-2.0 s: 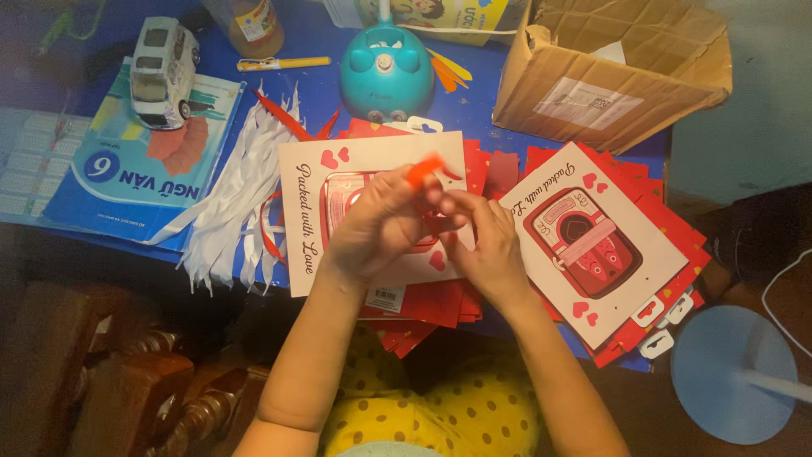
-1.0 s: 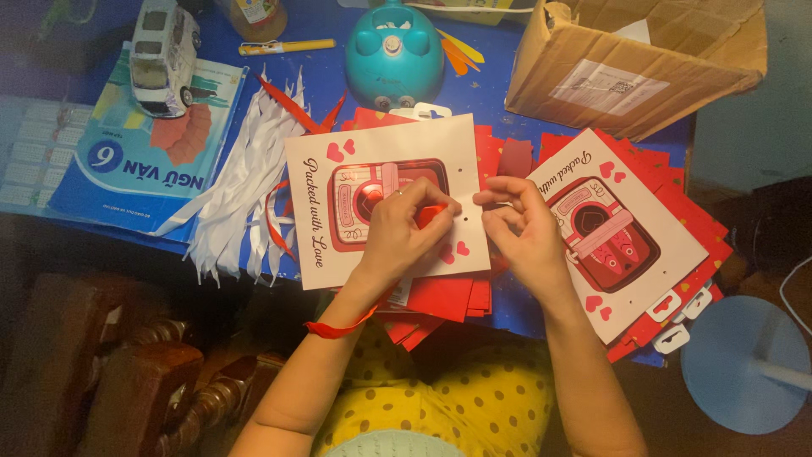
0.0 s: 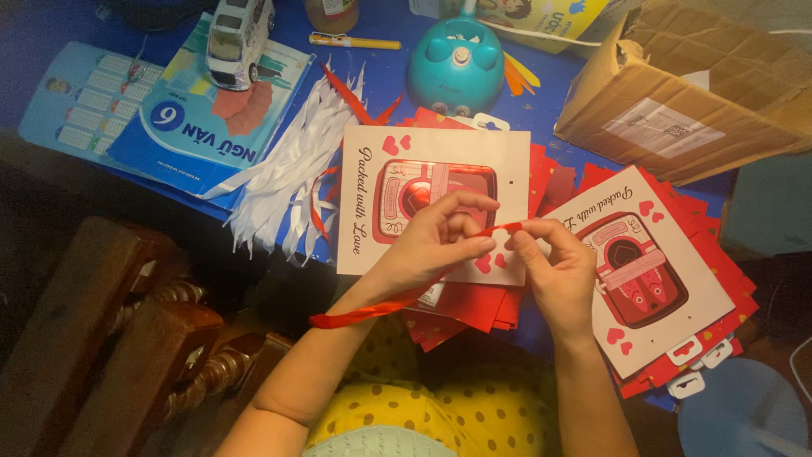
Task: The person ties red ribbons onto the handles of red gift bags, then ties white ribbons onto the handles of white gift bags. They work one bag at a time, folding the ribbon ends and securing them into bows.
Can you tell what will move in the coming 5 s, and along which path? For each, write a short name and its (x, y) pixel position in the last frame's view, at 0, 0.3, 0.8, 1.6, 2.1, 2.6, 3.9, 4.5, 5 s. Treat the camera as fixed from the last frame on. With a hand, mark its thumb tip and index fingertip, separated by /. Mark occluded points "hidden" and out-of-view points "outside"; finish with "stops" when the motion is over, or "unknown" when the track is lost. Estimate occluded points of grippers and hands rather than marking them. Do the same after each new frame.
white Packed with Love gift bag: (434, 206) (434, 206) (434, 200) (474, 196) (469, 195) (472, 195) (442, 220) (436, 217) (429, 218)
red ribbon: (400, 305) (472, 209) (455, 228) (498, 255) (334, 77) (365, 124) hidden hidden hidden
white ribbon: hidden hidden hidden hidden hidden hidden (519, 218) (512, 208) (465, 187)
left hand: (489, 242)/(495, 213) (395, 215)/(410, 201) (399, 201)/(404, 193) (453, 257)/(449, 264) (313, 55)/(336, 46) (381, 152)/(376, 140) (516, 233)/(500, 217) (509, 216)/(502, 213) (475, 187)/(467, 149)
right hand: (515, 236)/(511, 230) (545, 220)/(542, 215) (488, 234)/(528, 190) (544, 220)/(564, 189) (464, 250)/(466, 223) (488, 234)/(492, 210) (560, 225)/(545, 217) (499, 242)/(514, 216) (493, 245)/(502, 218)

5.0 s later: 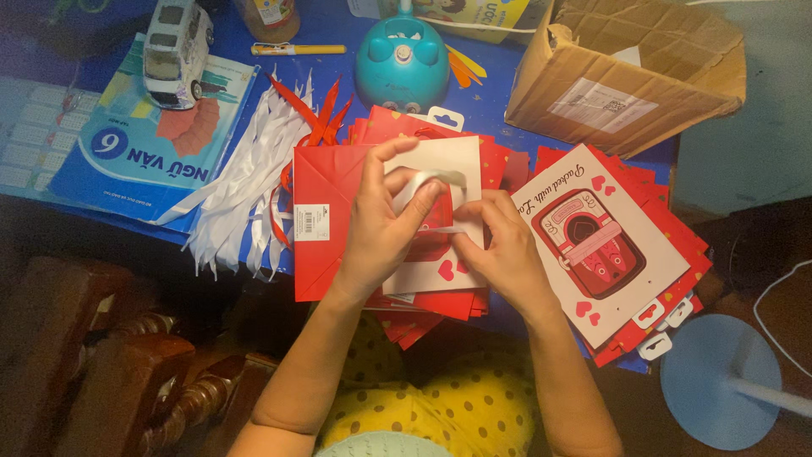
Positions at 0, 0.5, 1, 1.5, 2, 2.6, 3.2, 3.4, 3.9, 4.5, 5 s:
white ribbon: (419, 184) (452, 197) (435, 209) (435, 215) (428, 211) (459, 205) (451, 211) (451, 211) (450, 212) (451, 217) (437, 234)
left hand: (428, 183)/(416, 148) (469, 194)/(463, 186) (461, 203)/(449, 201) (463, 207)/(448, 204) (451, 199)/(439, 198) (471, 239)/(462, 232) (464, 241)/(449, 236) (464, 243)/(450, 238) (461, 244)/(448, 239) (464, 249)/(459, 237) (415, 204)/(409, 196)
right hand: (457, 239)/(462, 212) (494, 210)/(494, 187) (478, 209)/(481, 197) (479, 206)/(478, 197) (481, 202)/(479, 196) (485, 224)/(481, 220) (479, 249)/(471, 229) (481, 244)/(474, 235) (477, 242)/(474, 238) (480, 240)/(479, 222) (475, 225)/(474, 221)

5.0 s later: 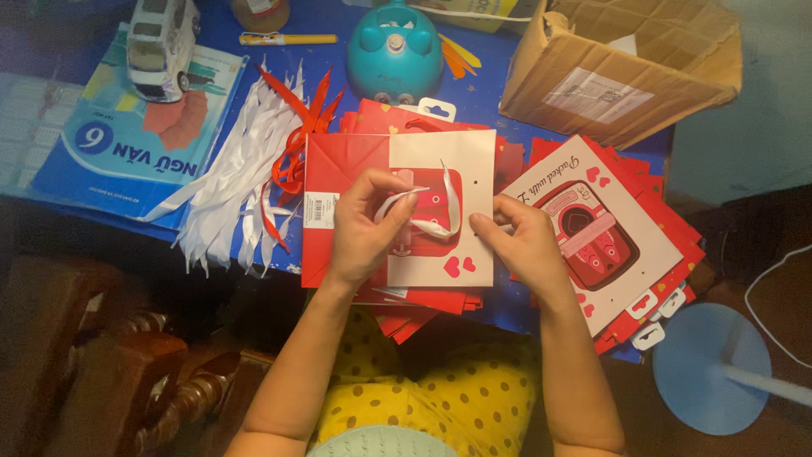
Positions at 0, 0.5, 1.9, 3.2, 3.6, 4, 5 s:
white Packed with Love gift bag: (398, 209) (606, 171) (602, 239) stops
red gift bag with gold hearts: (401, 121) (401, 121) (401, 121) (401, 121) (404, 197) (417, 205) (406, 243)
white ribbon: (434, 228) (548, 264) (275, 177) (246, 141) hidden hidden hidden
red ribbon: (425, 126) (425, 126) (425, 126) (425, 126) (425, 126) (442, 133) (442, 157)
left hand: (411, 198)/(405, 190) (524, 219)/(520, 212) (268, 5)/(270, 9) (267, 137)/(264, 130) (316, 89)/(309, 67) (441, 142)/(439, 131) (459, 168)/(463, 157)
right hand: (472, 219)/(471, 215) (682, 242)/(670, 235) (304, 245)/(298, 193) (414, 215)/(405, 205) (417, 211)/(408, 203) (446, 200)/(440, 183) (470, 182)/(486, 183)

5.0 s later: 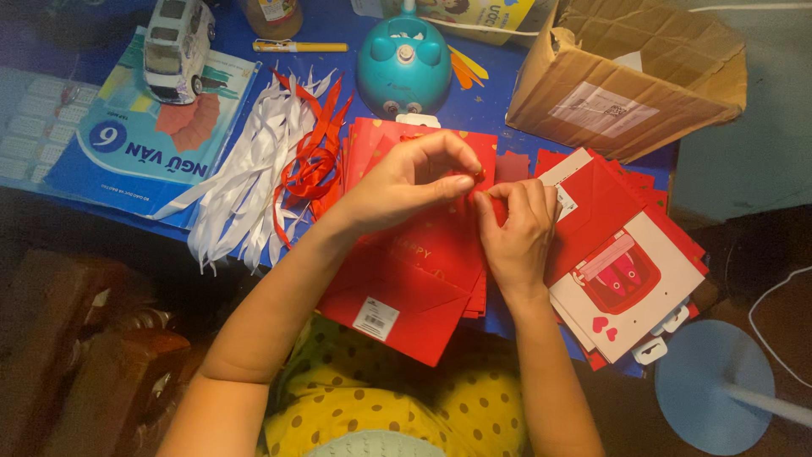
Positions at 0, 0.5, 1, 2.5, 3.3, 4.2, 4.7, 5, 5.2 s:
red gift bag with gold hearts: (412, 254) (390, 195) (396, 191) (400, 194) (409, 207) stops
red ribbon: (450, 170) (450, 182) (439, 194) (432, 161) (415, 219) (441, 202) (444, 197) (445, 199) (448, 193)
left hand: (467, 181)/(471, 170) (473, 211)/(469, 167) (458, 208)/(449, 198) (445, 183)/(431, 142) (416, 171)/(421, 172) (449, 209)/(457, 177) (453, 199)/(457, 189) (453, 207)/(455, 198) (452, 198)/(451, 192)
right hand: (476, 195)/(492, 196) (490, 197)/(491, 202) (480, 216)/(480, 208) (480, 212)/(482, 202) (475, 214)/(478, 183) (472, 196)/(472, 187) (483, 192)/(484, 183) (484, 194)/(480, 186) (492, 188)/(482, 179)

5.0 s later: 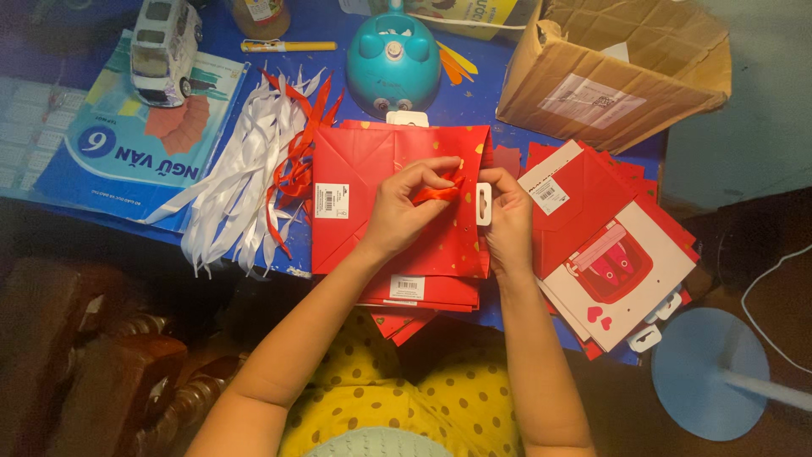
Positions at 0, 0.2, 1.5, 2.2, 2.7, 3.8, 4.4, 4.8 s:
red ribbon: (436, 193) (439, 187) (454, 204) (306, 36) (330, 102) stops
left hand: (445, 201)/(446, 192) (443, 193)/(442, 186) (392, 257)/(409, 239) (305, 91)/(315, 47) (319, 139)/(293, 96) (366, 214)/(378, 185) (467, 219)/(450, 205) (459, 199)/(452, 197)
right hand: (475, 187)/(471, 180) (483, 181)/(473, 173) (521, 178)/(521, 185) (498, 182)/(486, 177) (504, 177)/(507, 164) (522, 231)/(497, 227) (476, 231)/(480, 242) (466, 235)/(472, 204)

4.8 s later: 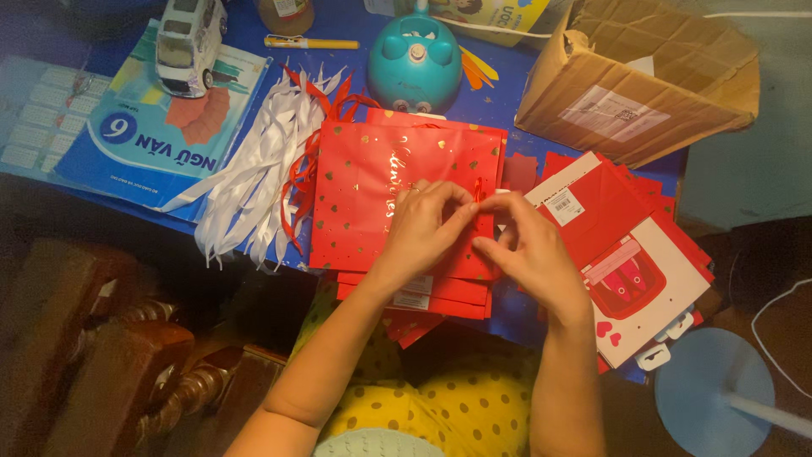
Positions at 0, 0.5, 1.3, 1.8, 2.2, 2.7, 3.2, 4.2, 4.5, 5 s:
red ribbon: (478, 197) (427, 180) (445, 187) (442, 185) (444, 184) (445, 185) (439, 166) (449, 215) stops
left hand: (473, 207)/(466, 205) (409, 165)/(418, 155) (457, 226)/(451, 223) (451, 230)/(448, 222) (452, 230)/(451, 220) (454, 234)/(453, 221) (459, 197)/(433, 132) (468, 187)/(462, 188) (472, 198)/(463, 195) (471, 199)/(474, 188)
right hand: (479, 244)/(486, 214) (470, 238)/(473, 217) (477, 240)/(472, 224) (471, 231)/(471, 221) (474, 234)/(472, 226) (475, 235)/(474, 230) (493, 209)/(490, 187) (481, 201)/(487, 196) stops

